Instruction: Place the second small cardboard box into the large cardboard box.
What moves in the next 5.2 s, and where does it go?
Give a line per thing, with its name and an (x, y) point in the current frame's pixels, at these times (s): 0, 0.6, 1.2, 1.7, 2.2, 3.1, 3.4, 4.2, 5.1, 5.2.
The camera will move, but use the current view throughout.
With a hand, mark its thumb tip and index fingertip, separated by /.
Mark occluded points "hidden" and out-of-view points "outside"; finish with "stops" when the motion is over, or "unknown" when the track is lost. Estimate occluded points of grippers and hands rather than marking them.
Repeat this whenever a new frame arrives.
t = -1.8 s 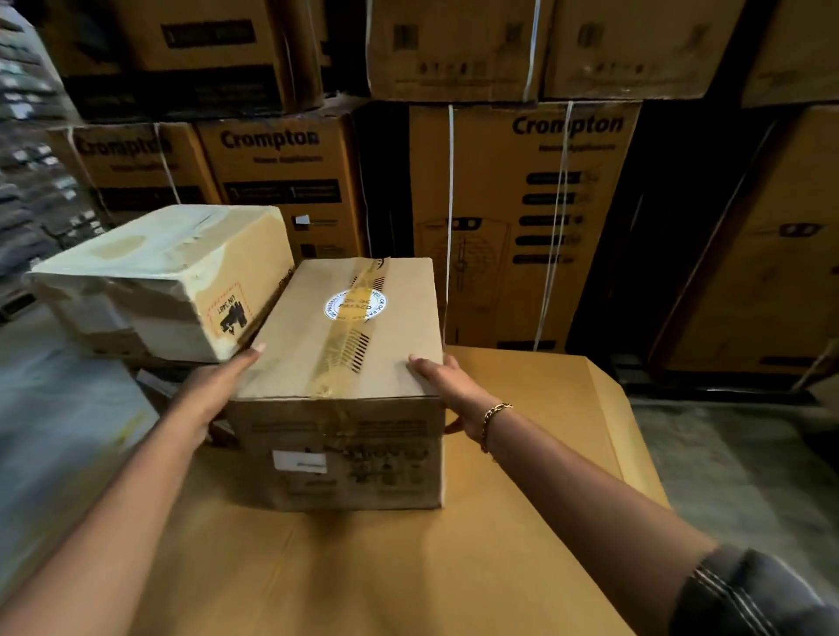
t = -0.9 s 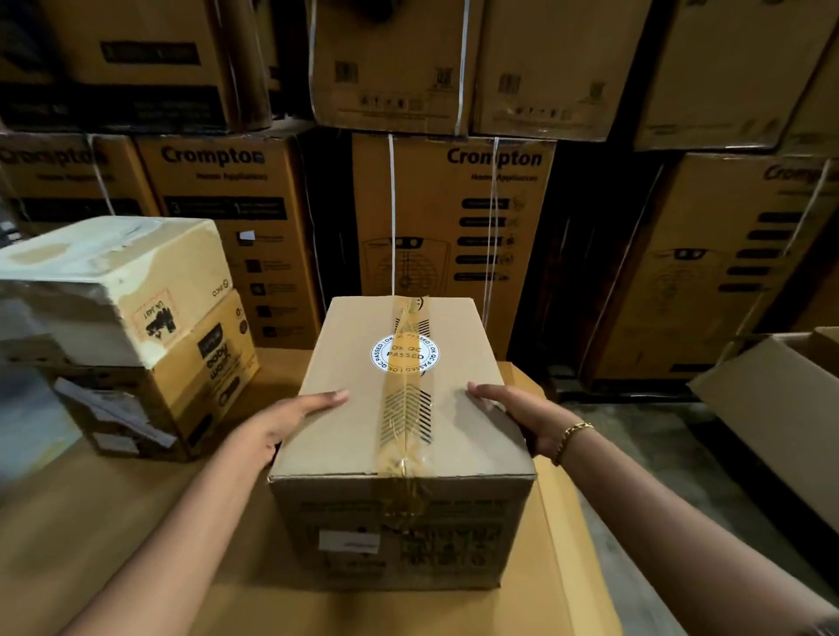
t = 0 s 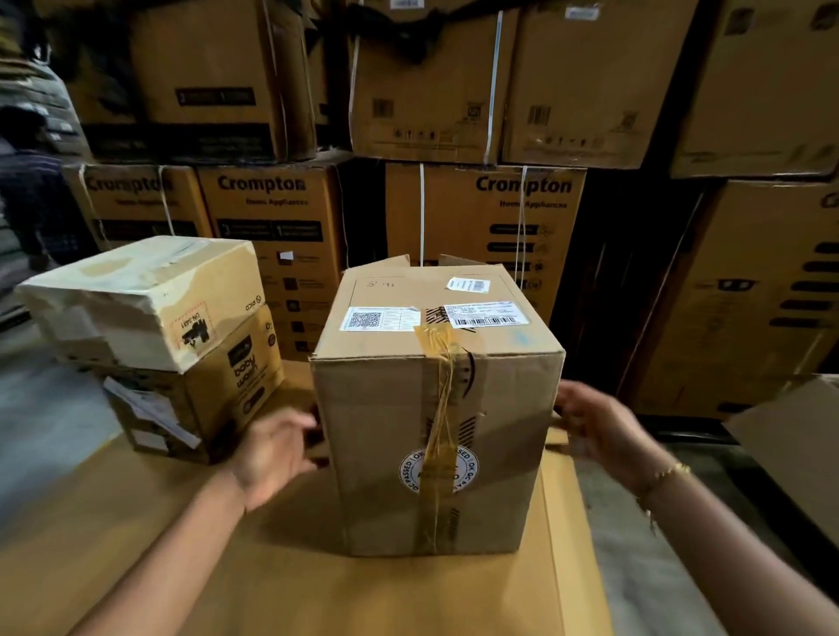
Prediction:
brown taped cardboard box with green logo: (437, 407) (430, 344) (417, 469) (418, 474) (454, 371) outside outside outside outside outside
left hand: (322, 419)/(343, 418) (352, 365)/(343, 346) (283, 475)/(312, 486) (366, 440)/(314, 438) (384, 444)/(361, 401) outside outside outside outside outside
right hand: (558, 403)/(538, 387) (518, 361)/(513, 354) (525, 448)/(506, 468) (469, 436)/(499, 444) (525, 439)/(556, 402) outside outside outside outside outside

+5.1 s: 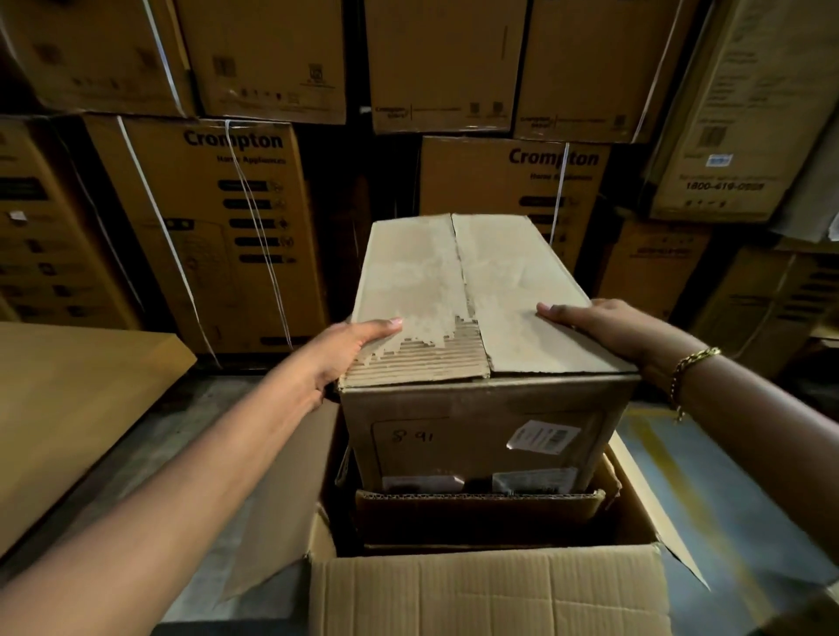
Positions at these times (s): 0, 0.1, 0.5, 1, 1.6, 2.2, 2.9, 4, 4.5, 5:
brown taped cardboard box with green logo: (475, 354) (469, 387) (459, 405) (455, 391) (427, 396) (456, 397) (453, 396) (454, 438) (460, 442) (451, 435)
left hand: (411, 327)/(399, 342) (407, 357)/(390, 360) (412, 443)/(388, 406) (471, 438)/(433, 389) (294, 419)/(284, 387) (364, 419)/(335, 383) (406, 417)/(381, 391) (457, 494)/(418, 490) (428, 366)/(412, 361) (417, 317)/(400, 285)
right hand: (542, 309)/(566, 329) (525, 342)/(549, 352) (511, 435)/(529, 409) (464, 398)/(487, 377) (457, 436)/(460, 400) (613, 391)/(610, 385) (497, 406)/(505, 400) (483, 479)/(518, 505) (457, 393)/(476, 366) (482, 310)/(497, 286)

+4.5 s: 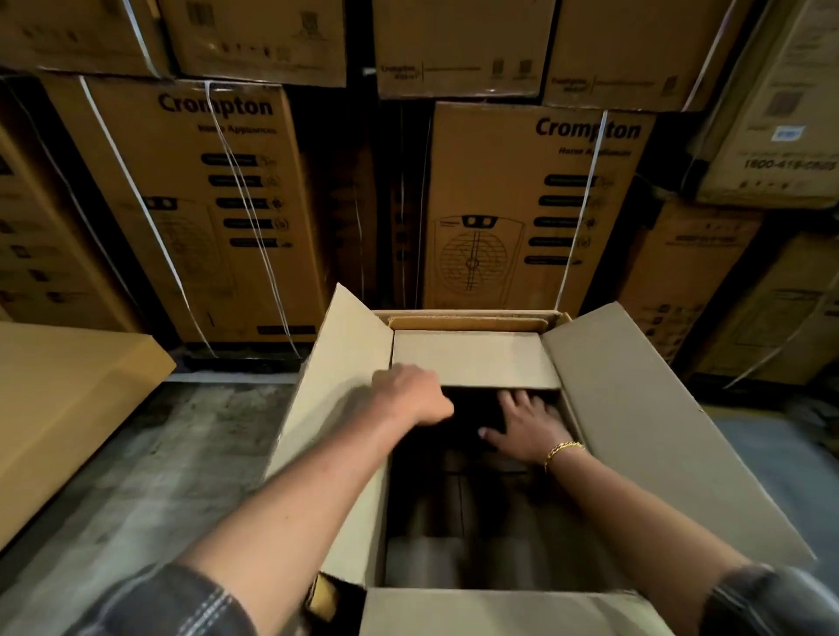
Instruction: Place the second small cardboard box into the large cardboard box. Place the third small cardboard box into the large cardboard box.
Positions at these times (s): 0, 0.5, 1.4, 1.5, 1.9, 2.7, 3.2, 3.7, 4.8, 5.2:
brown taped cardboard box with green logo: (478, 472) (466, 458) (460, 433) (462, 434) (471, 452) (474, 465) (472, 459) (472, 459) hidden hidden
left hand: (447, 404)/(426, 393) (430, 330)/(409, 289) (421, 347)/(408, 293) (425, 359)/(411, 309) (518, 598)/(467, 570) outside/(458, 555) (432, 594)/(389, 482) outside unknown
right hand: (481, 430)/(502, 392) (511, 322)/(528, 291) (513, 349)/(523, 313) (514, 358)/(519, 331) (526, 576)/(540, 580) outside/(546, 577) (599, 569)/(572, 473) (391, 431)/(398, 346) outside outside

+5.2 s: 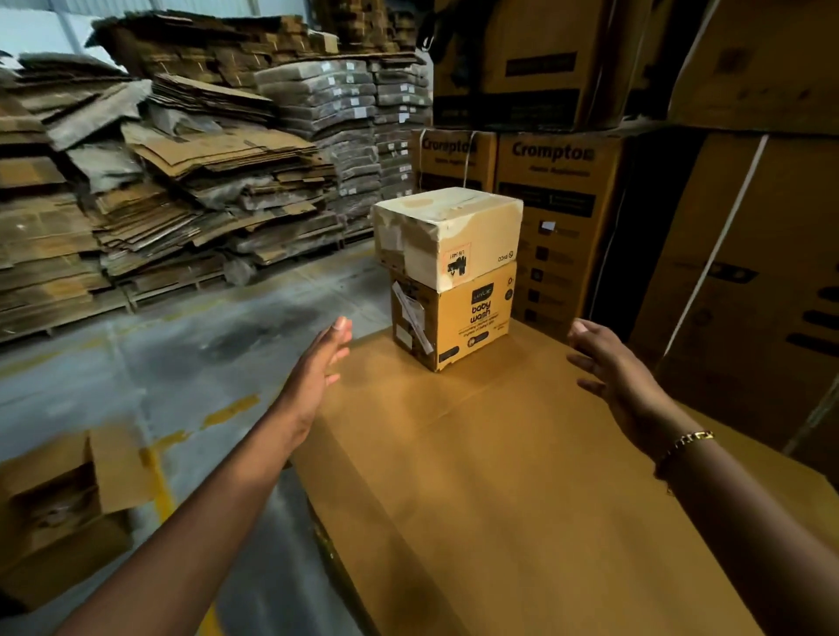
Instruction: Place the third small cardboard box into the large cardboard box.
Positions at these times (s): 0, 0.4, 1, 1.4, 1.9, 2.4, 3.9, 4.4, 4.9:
small white and tan cardboard box: (448, 236) (448, 236) (448, 236) (442, 239) (497, 210) (546, 424) (518, 459) (633, 461) outside
left hand: (341, 319)/(353, 319) (355, 246)/(370, 252) (383, 188)/(402, 212) (391, 205)/(403, 220) (397, 252)/(415, 226) (440, 443)/(454, 400) (465, 403)/(469, 414) (529, 431)/(545, 413) outside
right hand: (574, 328)/(571, 319) (490, 267)/(508, 278) (449, 207)/(472, 239) (437, 219)/(442, 241) (469, 258)/(503, 230) (516, 493)/(542, 465) (536, 459)/(555, 483) (621, 503)/(676, 523) unknown

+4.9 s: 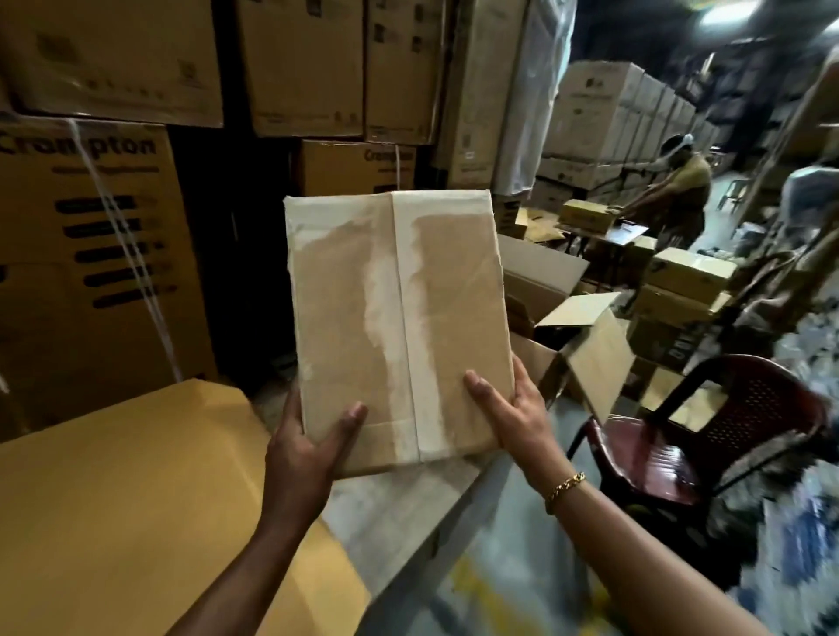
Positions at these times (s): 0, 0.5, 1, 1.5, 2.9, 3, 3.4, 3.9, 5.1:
small white and tan cardboard box: (400, 330) (529, 193) (541, 176) (539, 223) (500, 315) (502, 313) (511, 310) (517, 296) (515, 298)
left hand: (355, 410)/(318, 371) (500, 255)/(460, 231) (528, 207)/(498, 196) (543, 227)/(520, 234) (515, 332)/(492, 328) (516, 329)/(491, 326) (518, 323)/(483, 309) (495, 295)/(486, 291) (495, 306)/(481, 294)
right hand: (470, 377)/(486, 344) (579, 235)/(587, 215) (574, 196)/(576, 192) (558, 215)/(545, 219) (511, 322)/(499, 307) (513, 316)/(499, 303) (534, 285)/(525, 279) (533, 278)/(519, 268) (519, 291)/(528, 299)

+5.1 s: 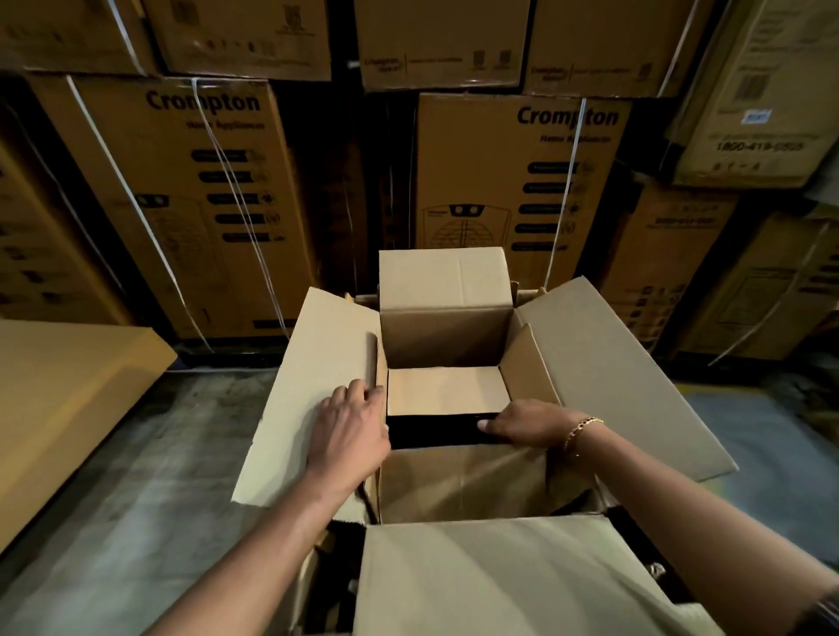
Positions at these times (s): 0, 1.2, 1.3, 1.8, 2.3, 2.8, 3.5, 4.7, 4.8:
small white and tan cardboard box: (459, 433) (460, 434) (460, 435) (460, 419) (461, 406) (453, 407) (457, 412) (463, 423) (463, 423)
left hand: (379, 427)/(378, 390) (402, 496)/(388, 467) (397, 515)/(381, 487) (391, 391)/(386, 345) (399, 376)/(397, 334) (399, 375)/(395, 336) (391, 385)/(388, 345) (376, 372)/(342, 314) (332, 360)/(296, 303)
right hand: (476, 424)/(503, 448) (481, 426)/(476, 393) (483, 417)/(474, 381) (483, 332)/(490, 335) (489, 313)/(501, 314) (476, 341)/(491, 321) (524, 394)/(526, 388) (512, 377)/(526, 329) (490, 362)/(502, 312)

